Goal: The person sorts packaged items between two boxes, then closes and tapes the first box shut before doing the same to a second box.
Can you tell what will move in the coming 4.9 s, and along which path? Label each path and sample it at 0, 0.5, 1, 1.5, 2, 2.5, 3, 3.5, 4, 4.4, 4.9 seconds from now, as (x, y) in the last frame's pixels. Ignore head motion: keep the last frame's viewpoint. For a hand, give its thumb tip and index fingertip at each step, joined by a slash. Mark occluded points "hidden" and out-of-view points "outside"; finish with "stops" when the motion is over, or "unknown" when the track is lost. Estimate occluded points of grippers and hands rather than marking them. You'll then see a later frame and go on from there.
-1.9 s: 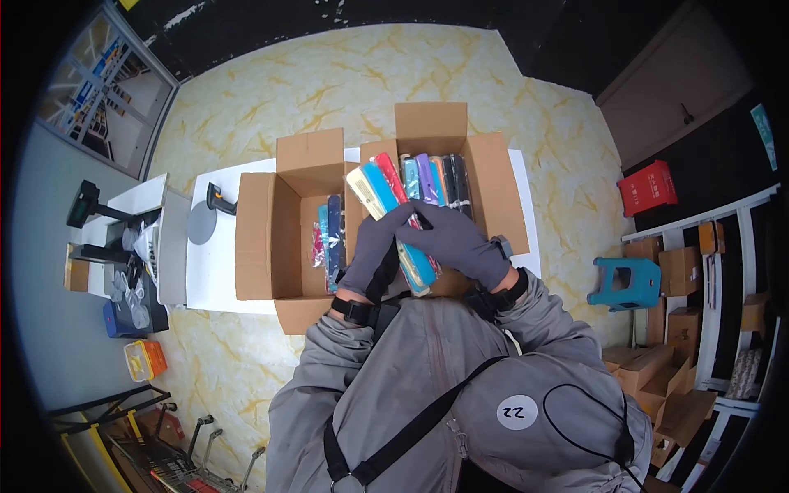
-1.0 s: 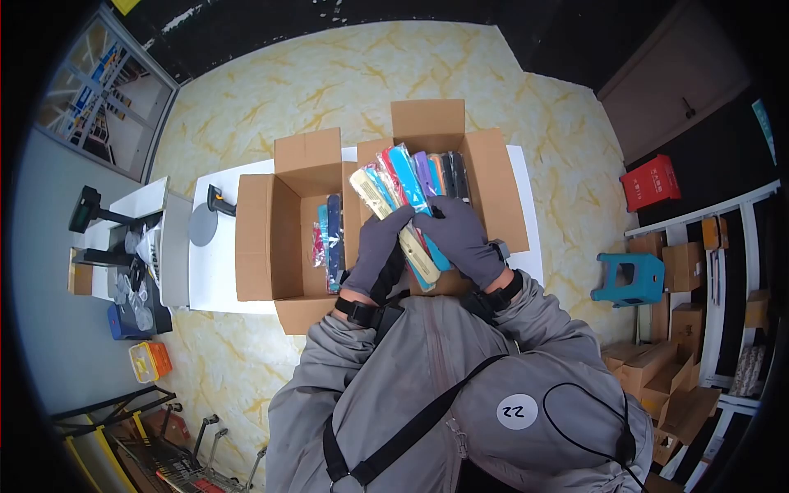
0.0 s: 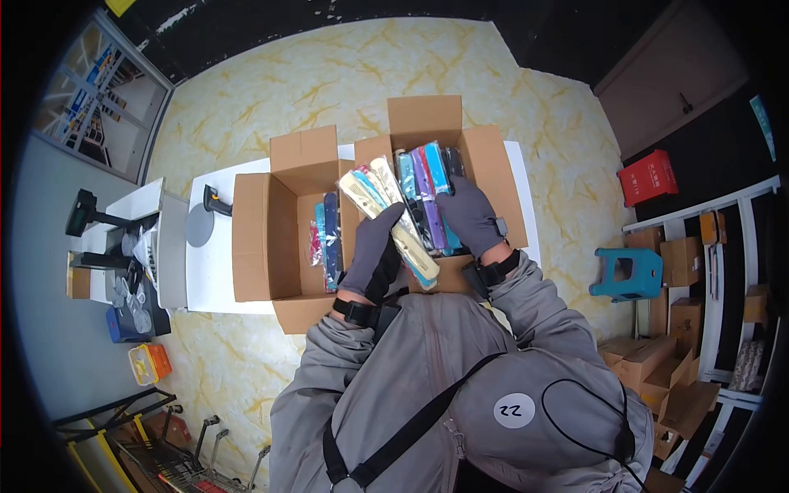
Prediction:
left hand: (397, 205)/(400, 198) (397, 205)/(402, 200) (395, 204)/(399, 199) (397, 207)/(404, 199) (402, 209)/(399, 196) (404, 207)/(403, 200) (392, 206)/(400, 204) (392, 206)/(400, 204) (379, 210)/(392, 203) (379, 199)/(393, 197) (387, 200)/(397, 198)
right hand: (438, 193)/(443, 187) (426, 214)/(430, 204) (401, 232)/(404, 207) (411, 222)/(419, 209) (421, 210)/(428, 210) (416, 215)/(420, 221) (434, 186)/(441, 189) (410, 211)/(410, 199) (412, 214)/(412, 195) (401, 233)/(405, 208) (403, 212)/(406, 214)

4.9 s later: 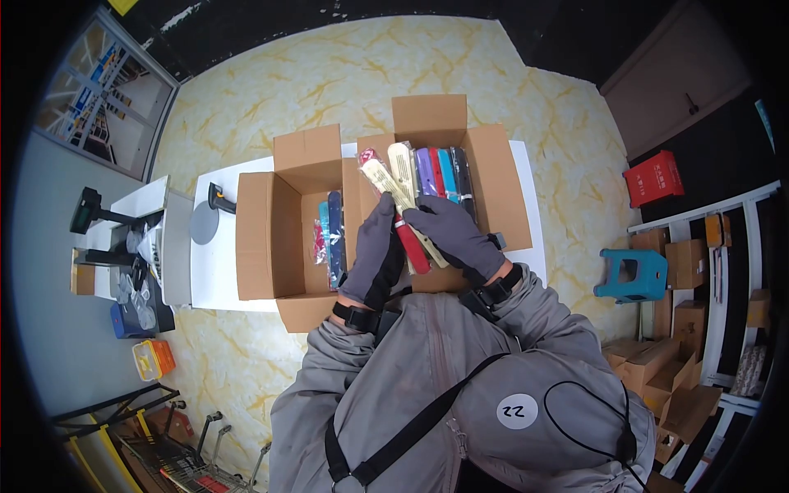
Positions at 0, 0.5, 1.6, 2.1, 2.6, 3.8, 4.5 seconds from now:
bunch of cream, blue and red packaged straps: (399, 210) (391, 221) (396, 221) (398, 209) (447, 197) (426, 191) (426, 191)
bunch of navy and multicolored packaged straps: (334, 239) (334, 239) (334, 239) (334, 239) (334, 239) (328, 229) (278, 222)
orange packaged strap: hidden hidden hidden hidden hidden (343, 219) (290, 205)
left hand: (391, 199)/(401, 198) (378, 198)/(402, 194) (381, 197)/(405, 194) (388, 190)/(408, 178) (326, 204)/(313, 203) (341, 240)/(327, 238) (289, 224)/(295, 209)
right hand: (407, 212)/(411, 213) (439, 185)/(446, 183) (432, 198)/(442, 195) (410, 220)/(414, 214) (449, 197)/(456, 191) (436, 228)/(439, 203) (436, 229)/(439, 204)

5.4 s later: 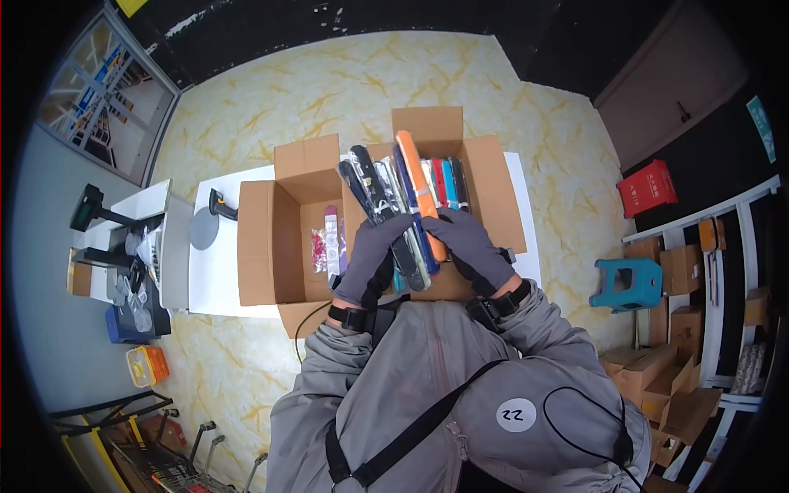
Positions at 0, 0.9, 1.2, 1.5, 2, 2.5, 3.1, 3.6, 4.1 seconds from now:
bunch of navy and multicolored packaged straps: (393, 216) (400, 217) (403, 216) (405, 215) (422, 217) (431, 217) (424, 219) (431, 221) (426, 226)
orange packaged strap: (422, 195) (447, 196) (447, 189) (456, 190) stops
black packaged strap: (387, 214) (397, 215) (401, 214) (403, 214) (417, 216) (425, 217) (426, 203) (443, 198) (439, 197)
left hand: (406, 218)/(406, 208) (420, 221)/(416, 215) (421, 220)/(416, 215) (419, 219)/(416, 216) (425, 212)/(431, 210) (429, 215)/(432, 211) (428, 219)/(428, 213) (433, 218)/(429, 209) (425, 219)/(422, 211)
right hand: (424, 221)/(425, 224) (450, 211)/(456, 203) (438, 234)/(444, 217) (441, 241)/(446, 223) (448, 242)/(448, 229) (442, 231)/(446, 197) (442, 226)/(438, 214) (445, 225)/(443, 208) (447, 228)/(443, 219)

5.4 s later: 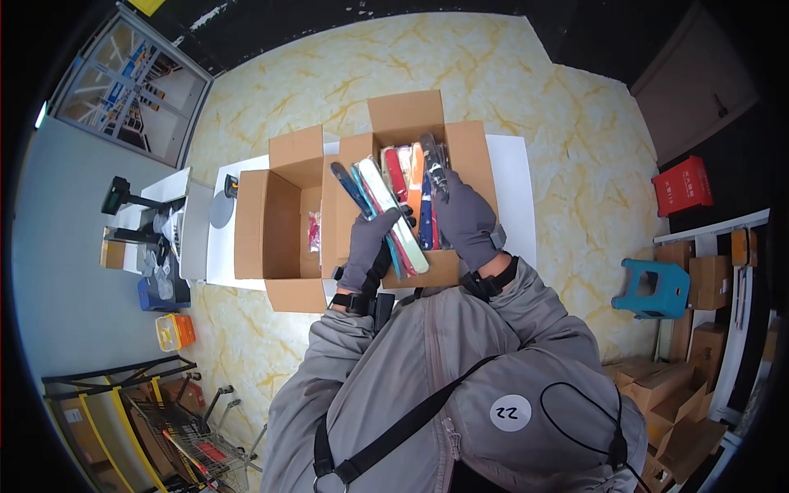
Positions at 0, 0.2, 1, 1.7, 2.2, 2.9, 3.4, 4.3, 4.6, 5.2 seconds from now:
pale green packaged strap: (393, 216) (393, 216) (394, 215) (407, 208) (421, 198) (389, 181) (388, 172) stops
red packaged strap: hidden hidden hidden (393, 209) (383, 206) (384, 215) (391, 213) (413, 185) (418, 183) (398, 204)
left hand: (395, 211)/(399, 204) (393, 210)/(398, 202) (393, 211)/(395, 202) (396, 208)/(396, 199) (387, 205)/(389, 196) (373, 207)/(386, 198) (376, 206)/(382, 197) (383, 204)/(392, 191) (385, 201)/(394, 192) (390, 211)/(390, 205)
right hand: (441, 195)/(449, 180) (434, 203)/(439, 186) (422, 226)/(425, 220) (406, 222)/(411, 202) (411, 211)/(420, 205) (398, 203)/(401, 194) (407, 202)/(404, 192) (418, 197)/(420, 199) (424, 192)/(424, 194) (398, 218)/(402, 215)

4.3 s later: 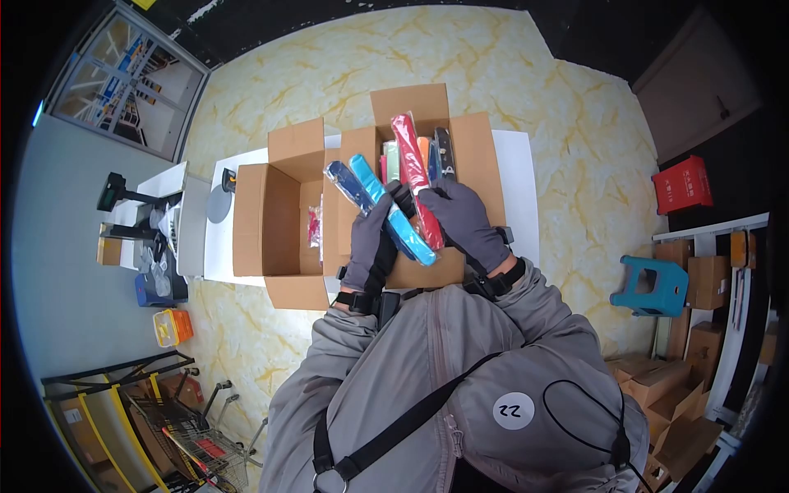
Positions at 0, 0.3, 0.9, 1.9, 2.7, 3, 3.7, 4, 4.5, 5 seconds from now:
bunch of navy and multicolored packaged straps: (381, 211) (382, 209) (384, 207) (368, 212) (386, 213) (387, 212) (390, 209) (397, 206) (406, 204) (419, 189)
red packaged strap: (418, 181) (423, 179) (402, 200) (422, 168) (414, 181) (413, 181) (407, 168) (407, 168) hidden hidden
left hand: (386, 200)/(396, 186) (389, 197)/(397, 188) (394, 207)/(393, 200) (347, 197)/(390, 183) (360, 201)/(397, 206) (366, 201)/(401, 209) (365, 197)/(405, 187) (374, 200)/(404, 184) (380, 200)/(403, 186) (384, 202)/(397, 188)
right hand: (423, 193)/(425, 195) (430, 189)/(429, 190) (403, 215)/(406, 211) (422, 173)/(428, 166) (417, 210)/(412, 186) (420, 206)/(412, 184) (398, 229)/(397, 207) (400, 232)/(406, 215) (401, 231)/(415, 224) (424, 189)/(435, 174)

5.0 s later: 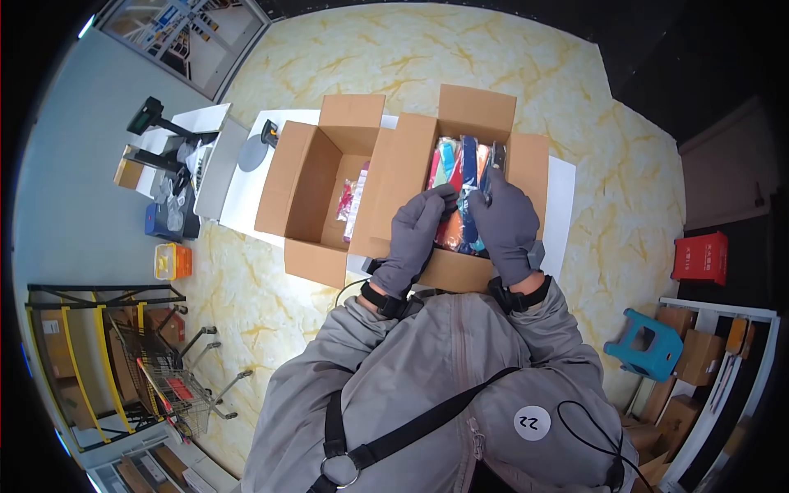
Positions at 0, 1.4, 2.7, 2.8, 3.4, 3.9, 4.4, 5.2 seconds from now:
bunch of navy and multicolored packaged straps: (467, 194) (462, 172) hidden hidden hidden hidden hidden hidden
purple packaged strap: hidden hidden (469, 194) (469, 199) (482, 190) (502, 191) stops
magenta packaged strap: (356, 203) (362, 181) (449, 197) (446, 196) (445, 203) (442, 192) (459, 182) (460, 188)
left hand: (432, 197)/(447, 187) (363, 194)/(356, 193) (459, 194)/(457, 190) (457, 192)/(455, 187) (455, 194)/(454, 183) (445, 185)/(448, 180) (448, 223)/(456, 195) (425, 241)/(417, 216)
right hand: (473, 195)/(486, 183) (453, 221)/(450, 197) (476, 215)/(487, 189) (481, 211)/(490, 186) (486, 205)/(497, 175) (464, 228)/(466, 200) (466, 224)/(469, 200) (495, 215)/(502, 185)

